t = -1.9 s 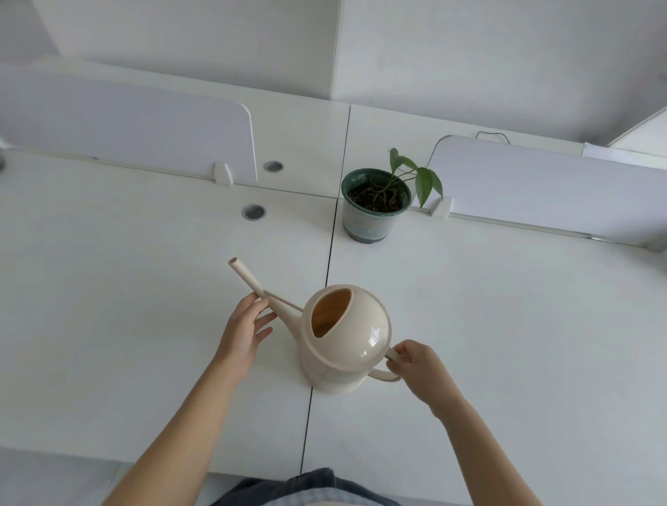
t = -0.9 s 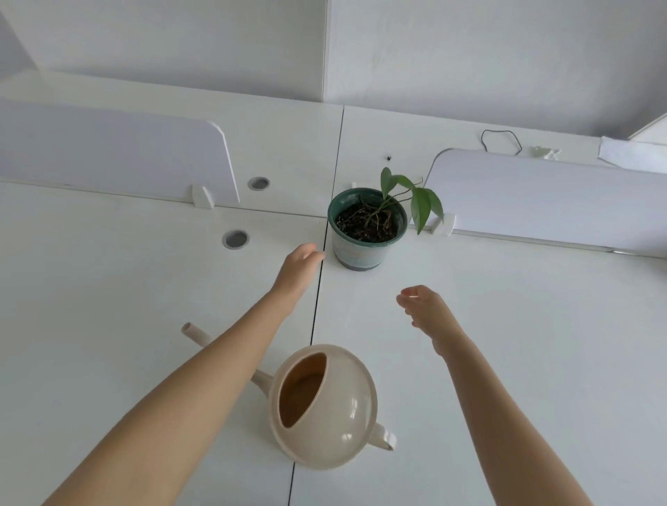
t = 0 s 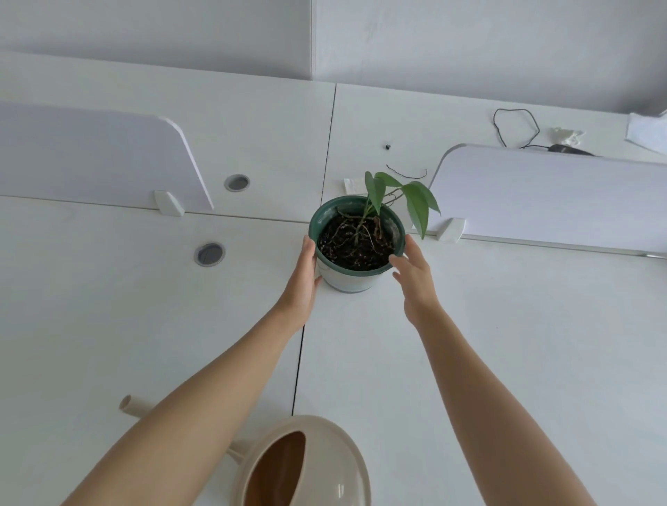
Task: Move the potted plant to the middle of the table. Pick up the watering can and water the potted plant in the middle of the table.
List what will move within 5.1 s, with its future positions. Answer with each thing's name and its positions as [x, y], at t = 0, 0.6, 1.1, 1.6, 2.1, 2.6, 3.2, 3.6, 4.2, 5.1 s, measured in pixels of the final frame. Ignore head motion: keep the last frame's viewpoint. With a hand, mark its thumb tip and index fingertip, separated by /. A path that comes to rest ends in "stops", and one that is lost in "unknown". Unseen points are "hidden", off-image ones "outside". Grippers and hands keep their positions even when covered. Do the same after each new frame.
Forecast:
cream watering can: [302, 473] [302, 473] [302, 473] [302, 473] [303, 477] outside outside outside hidden outside
left hand: [313, 239]/[335, 226] [330, 236]/[308, 229] [294, 293]/[288, 275] [133, 476]/[154, 469] [187, 427]/[195, 399] [142, 502]/[153, 497] outside unknown
right hand: [388, 260]/[394, 229] [389, 249]/[393, 228] [400, 323]/[411, 297] outside outside outside outside outside unknown

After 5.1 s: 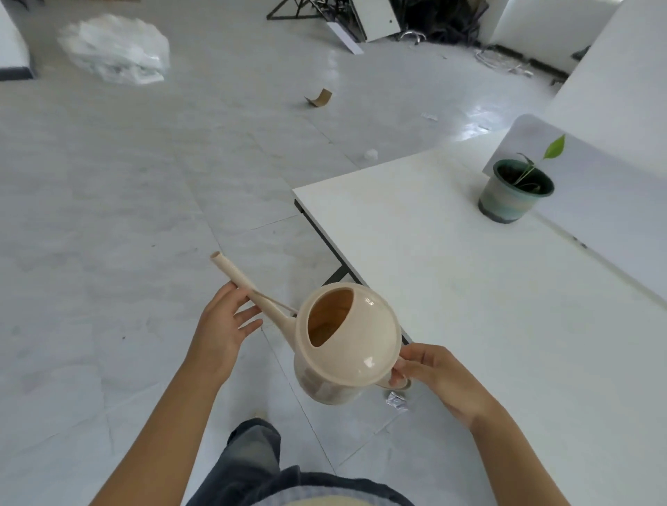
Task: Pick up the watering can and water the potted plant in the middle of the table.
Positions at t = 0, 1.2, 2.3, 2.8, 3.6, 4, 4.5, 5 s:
cream watering can: [345, 340] [494, 247] [546, 217] [561, 210] [500, 229] [463, 229] stops
left hand: [244, 284]/[255, 274] [454, 184]/[454, 173] [534, 185]/[532, 193] [545, 186]/[547, 191] [475, 178]/[476, 179] [434, 180]/[435, 178] [423, 183]/[424, 180] [475, 150]/[468, 149]
right hand: [388, 363]/[387, 377] [548, 255]/[532, 272] [595, 164]/[570, 223] [597, 147]/[582, 190] [534, 223]/[525, 229] [494, 231]/[490, 240] [486, 241]/[486, 246] [526, 209]/[528, 207]

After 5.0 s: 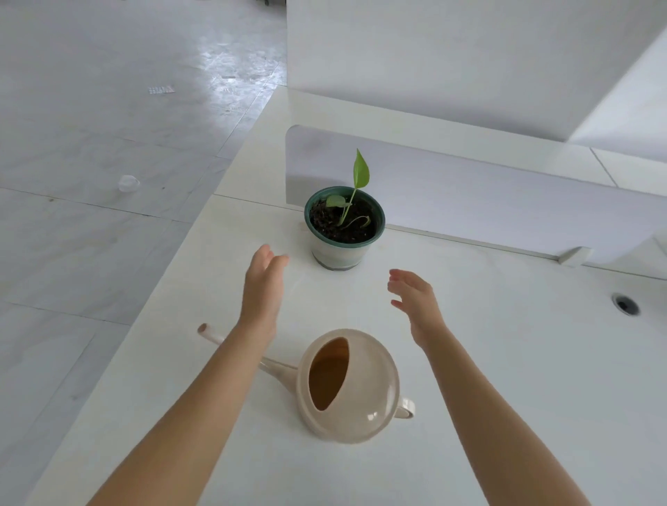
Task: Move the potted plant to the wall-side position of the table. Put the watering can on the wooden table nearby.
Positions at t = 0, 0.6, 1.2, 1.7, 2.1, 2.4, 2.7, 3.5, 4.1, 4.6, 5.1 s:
cream watering can: [347, 385] [347, 385] [347, 385] [347, 385] [347, 385] [347, 385] [347, 385] [371, 432] outside hidden hidden
left hand: [281, 254]/[266, 240] [303, 201]/[328, 198] [303, 193]/[323, 195] [303, 200]/[321, 205] [271, 222]/[261, 204] [161, 357]/[180, 346] [224, 361]/[216, 337] [263, 348]/[278, 327] outside unknown
right hand: [389, 284]/[384, 270] [377, 232]/[372, 218] [380, 231]/[386, 226] [384, 219]/[374, 223] [396, 239]/[394, 236] [413, 355]/[399, 357] [404, 395]/[389, 396] [433, 477]/[421, 488] unknown

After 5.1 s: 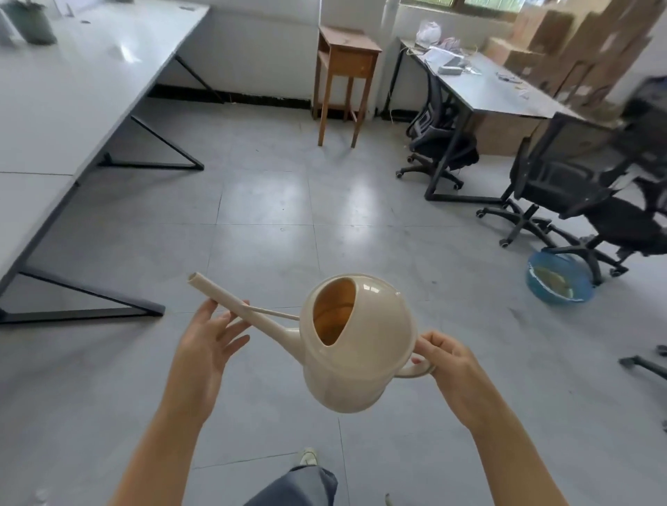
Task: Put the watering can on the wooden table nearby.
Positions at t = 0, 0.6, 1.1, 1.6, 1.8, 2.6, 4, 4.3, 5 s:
cream watering can: [355, 341] [443, 220] [454, 155] [422, 108] [415, 96] [396, 59] [371, 20] [363, 13] [355, 11]
left hand: [225, 312]/[238, 289] [370, 188]/[379, 182] [401, 129]/[408, 129] [384, 81]/[382, 85] [379, 71]/[378, 75] [367, 42]/[362, 43] [348, 11]/[348, 10] [344, 2]/[344, 3] [338, 2]/[336, 3]
right hand: [416, 342]/[407, 352] [491, 210]/[481, 225] [485, 143]/[481, 153] [446, 101]/[443, 108] [436, 87]/[433, 93] [410, 51]/[409, 52] [381, 16]/[381, 16] [372, 12]/[372, 11] [363, 9]/[363, 11]

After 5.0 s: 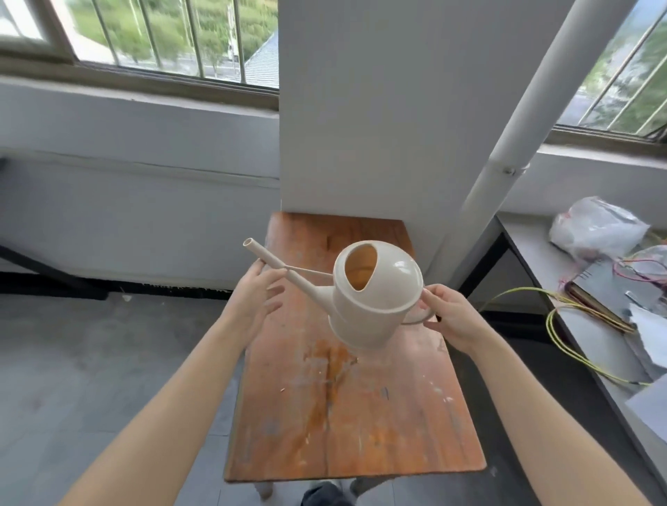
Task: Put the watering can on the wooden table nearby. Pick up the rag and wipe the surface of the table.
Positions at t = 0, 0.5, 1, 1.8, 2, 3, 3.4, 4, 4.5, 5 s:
cream watering can: [374, 292] [368, 221] [359, 212] [360, 215] [360, 215] hidden hidden hidden hidden hidden
left hand: [289, 270]/[288, 259] [305, 207]/[305, 200] [303, 201]/[304, 190] [233, 291]/[235, 287] [174, 419]/[175, 408] outside outside outside outside outside
right hand: [415, 286]/[414, 299] [396, 214]/[394, 222] [382, 208]/[380, 214] [356, 255]/[355, 250] [303, 312]/[301, 298] outside outside outside [7, 253]/[21, 246] outside

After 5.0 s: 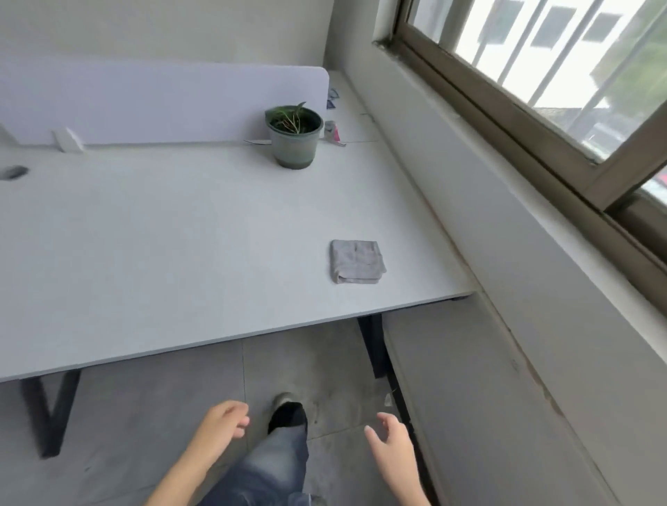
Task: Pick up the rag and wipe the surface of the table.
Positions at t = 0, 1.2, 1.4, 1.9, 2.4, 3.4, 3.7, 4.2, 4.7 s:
gray folded rag: [356, 261] [341, 171] [335, 165] [261, 178] [284, 203] [253, 164] [282, 200] [320, 213] [343, 233]
left hand: [245, 409]/[251, 415] [269, 257]/[253, 256] [267, 255]/[249, 251] [267, 256]/[249, 248] [267, 256]/[248, 248] [268, 258]/[249, 248] [267, 257]/[248, 246] [272, 258]/[260, 264] [266, 253]/[248, 237]
right hand: [366, 429]/[375, 414] [329, 175]/[332, 171] [322, 170]/[324, 165] [256, 187]/[249, 175] [285, 214]/[280, 210] [242, 172]/[241, 162] [282, 213]/[275, 207] [327, 216]/[327, 217] [350, 227]/[346, 226]

